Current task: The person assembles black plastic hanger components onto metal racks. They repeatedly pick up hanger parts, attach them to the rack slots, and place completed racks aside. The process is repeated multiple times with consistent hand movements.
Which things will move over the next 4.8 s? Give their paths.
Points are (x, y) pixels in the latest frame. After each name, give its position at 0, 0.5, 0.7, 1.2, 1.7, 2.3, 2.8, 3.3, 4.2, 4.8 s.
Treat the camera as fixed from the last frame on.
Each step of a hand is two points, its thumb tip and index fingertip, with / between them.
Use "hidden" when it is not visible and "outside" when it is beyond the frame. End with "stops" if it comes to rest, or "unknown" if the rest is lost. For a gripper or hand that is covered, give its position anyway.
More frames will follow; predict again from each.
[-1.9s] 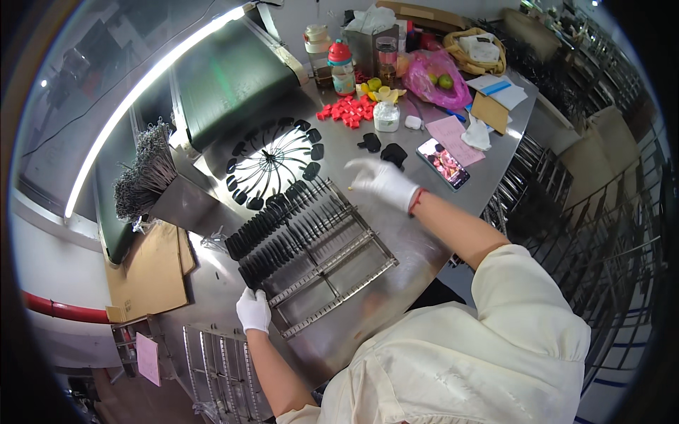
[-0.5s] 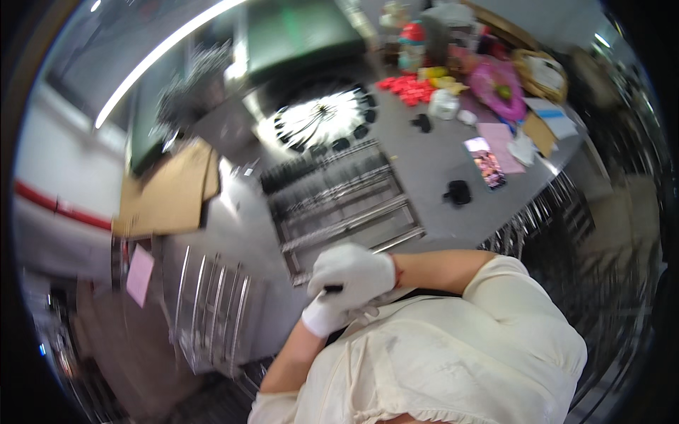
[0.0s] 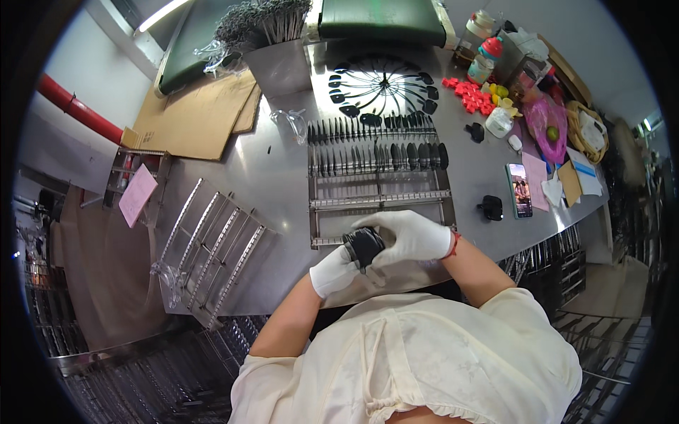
stack of black lenses: (363, 246) (380, 218) (347, 189) (329, 204) (360, 198) stops
left hand: (368, 262)/(383, 250) (346, 256)/(359, 246) (291, 236)/(302, 223) (295, 240)/(307, 225) (286, 238)/(297, 228) (412, 278)/(414, 274) (418, 264)/(412, 250) (366, 249)/(360, 240) (365, 247)/(357, 238) (238, 88)/(228, 85)
right hand: (378, 265)/(354, 221) (400, 229)/(373, 200) (355, 208)/(345, 168) (335, 219)/(322, 200) (395, 217)/(385, 188) (400, 289)/(382, 246) (424, 251)/(410, 218) (403, 210)/(394, 196) (447, 213)/(438, 180) (452, 216)/(455, 209)

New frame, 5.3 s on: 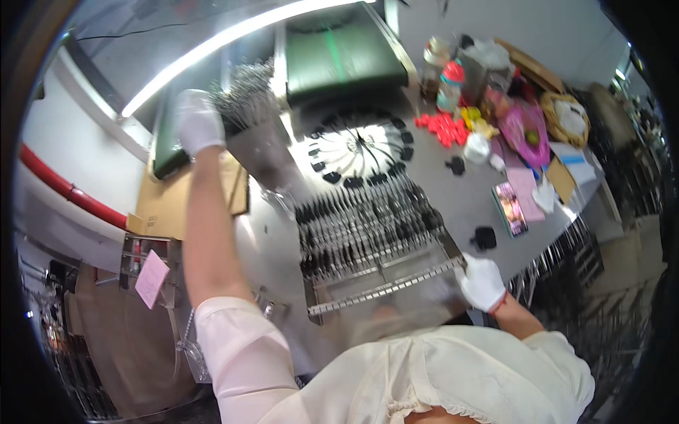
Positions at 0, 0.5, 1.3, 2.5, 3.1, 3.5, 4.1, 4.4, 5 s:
metal rack with rows of black lenses: (377, 244) (379, 245) (415, 260) (410, 259) (407, 257) (399, 260) (387, 261) (374, 254) (370, 244)
thin metal rod: hidden hidden (316, 291) (299, 297) (288, 292) (284, 291) hidden hidden hidden
left hand: (199, 113)/(194, 110) (235, 286)/(242, 284) (255, 275)/(265, 278) (257, 302)/(270, 299) (276, 283)/(286, 289) (262, 287)/(279, 284) (298, 275)/(301, 274) (298, 280)/(303, 270) (315, 295)/(312, 277)
right hand: (455, 268)/(458, 259) (454, 275)/(459, 260) (495, 277)/(493, 262) (498, 270)/(496, 261) (493, 269)/(492, 260) (482, 276)/(481, 268) (462, 282)/(467, 277) (437, 282)/(453, 270) (413, 163)/(415, 161)

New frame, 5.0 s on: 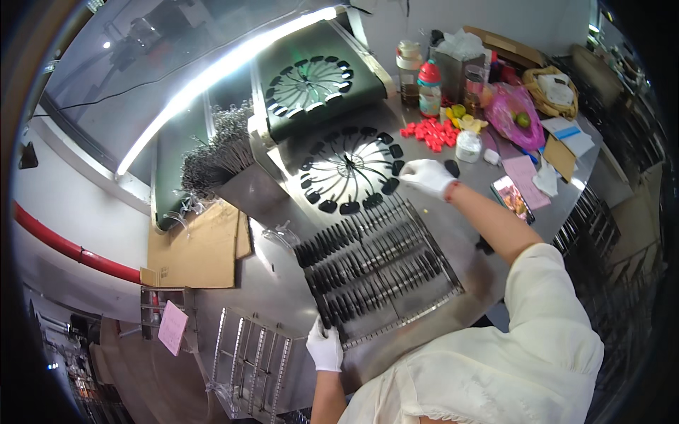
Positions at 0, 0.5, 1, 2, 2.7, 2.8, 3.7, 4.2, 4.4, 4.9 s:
metal rack with rows of black lenses: (375, 270) (377, 262) (365, 250) stops
spoked wheel of black lenses: (351, 169) (352, 164) (372, 257) (369, 238) stops
clear curved plastic lens piece: hidden (198, 200) (198, 200) (163, 231) outside outside (209, 397) (209, 377) (210, 382) (210, 382)
clear curved plastic lens piece: hidden hidden hidden hidden (191, 264) (191, 264) (191, 264) (191, 264) (204, 242) (205, 237)
left hand: (332, 328)/(325, 311) (342, 311)/(332, 301) (298, 347)/(278, 339) (287, 378)/(279, 374) (241, 413)/(239, 411) (232, 415)/(231, 411) (187, 409)/(196, 400) (205, 374)/(174, 361) (239, 367)/(218, 349) (207, 360)/(194, 353)
right hand: (402, 178)/(404, 175) (378, 162)/(387, 152) (309, 246)/(305, 233) (178, 222)/(175, 221) (242, 400)/(248, 400) (243, 404)/(236, 395) (218, 368)/(226, 363) (208, 341)/(225, 332) (217, 233)/(226, 219) (228, 222)/(234, 217)

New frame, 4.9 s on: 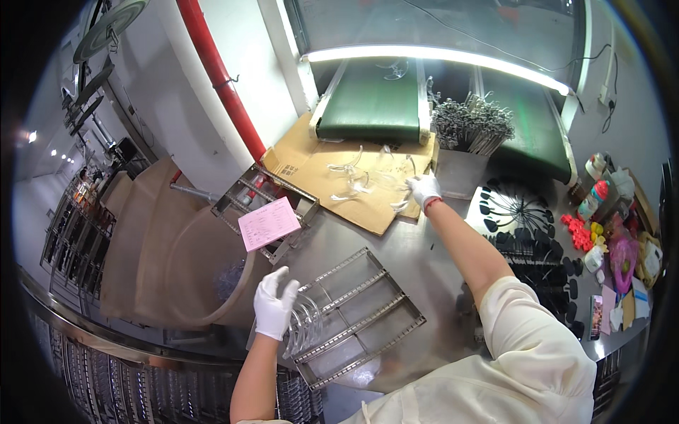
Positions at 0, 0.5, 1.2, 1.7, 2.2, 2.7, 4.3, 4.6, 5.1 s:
clear curved plastic lens piece: (395, 178) (313, 320) (312, 302) (306, 331) (323, 307) hidden hidden hidden hidden
clear curved plastic lens piece: (349, 177) (349, 177) (349, 177) (349, 177) (349, 177) (355, 176) (320, 314) (362, 290) (361, 280)
left hand: (298, 286)/(282, 269) (286, 300)/(297, 309) (261, 319)/(271, 316) (285, 317)/(305, 328) (256, 264)/(240, 244) (337, 308)/(326, 273) (303, 302)/(315, 312) (211, 242)/(220, 249) (305, 263)/(282, 227)
right hand: (405, 182)/(408, 182) (337, 282)/(340, 277) (322, 285)/(330, 287) (306, 302)/(314, 292) (330, 297)/(345, 296) (360, 183)/(369, 183) (325, 291)/(327, 289) (355, 268)/(362, 269) (357, 261)/(368, 263)

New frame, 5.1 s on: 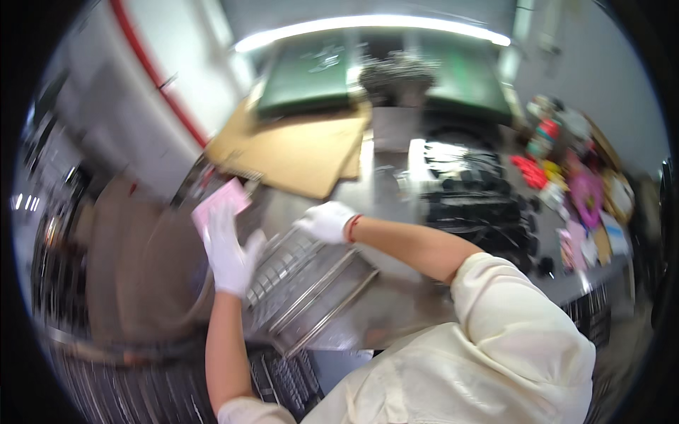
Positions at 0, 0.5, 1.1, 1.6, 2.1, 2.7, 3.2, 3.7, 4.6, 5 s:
metal rack with rows of black lenses: (475, 225) (475, 225) (472, 235) (436, 267) (456, 248) (458, 239) (458, 240) (471, 240) stops
stack of black lenses: (545, 266) (545, 266) (545, 266) (545, 266) (547, 264) (537, 224) (526, 200) (487, 298) (455, 282) (459, 288)
small stack of black lenses: hidden (535, 200) (535, 200) (535, 200) (535, 200) (535, 200) (528, 194) (498, 295) (466, 280) (466, 288)
spoked wheel of black lenses: (484, 217) (474, 228) (481, 175) (454, 159) stops
left hand: (252, 237)/(226, 208) (312, 243)/(302, 212) (451, 296)/(445, 278) (396, 327)/(391, 327) (431, 308)/(420, 301) (439, 293)/(428, 290) (439, 298)/(434, 289) (485, 297)/(483, 275) (453, 294)/(463, 294) (452, 301)/(459, 298)
right hand: (301, 226)/(315, 227) (498, 233)/(502, 234) (502, 182)/(503, 178) (461, 165)/(460, 165) (535, 258)/(538, 239) (530, 225)/(531, 218) (522, 202)/(523, 197) (485, 298)/(482, 269) (449, 290)/(442, 280) (464, 304)/(452, 270)

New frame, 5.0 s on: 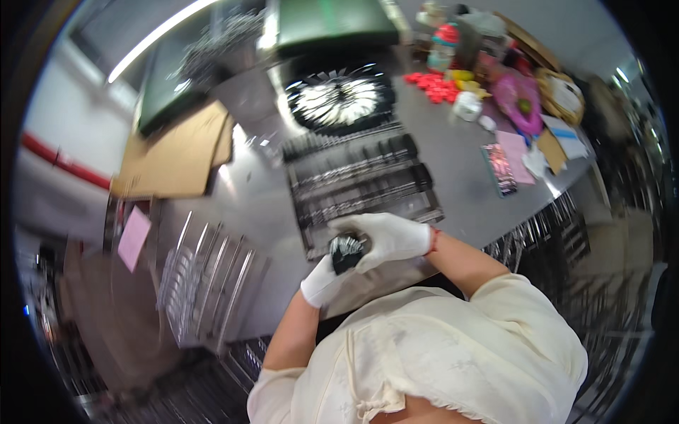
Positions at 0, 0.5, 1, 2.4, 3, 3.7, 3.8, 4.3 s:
stack of black lenses: (347, 252) (346, 269) (341, 277) (376, 226) (363, 226) (352, 233) (340, 236) (340, 236)
small stack of black lenses: (344, 254) (325, 289) (306, 307) (283, 273) (300, 306) (270, 311) (270, 307) (387, 288)
left hand: (357, 263)/(365, 257) (352, 284)/(362, 271) (348, 296)/(353, 279) (298, 256)/(304, 249) (304, 267)/(297, 251) (282, 279)/(290, 264) (284, 276)/(293, 263) (393, 285)/(399, 286)
right hand: (351, 272)/(329, 235) (353, 298)/(328, 249) (340, 302)/(319, 277) (371, 252)/(356, 236) (399, 242)/(381, 215) (360, 257)/(345, 228) (357, 261)/(340, 230) (383, 299)/(366, 267)

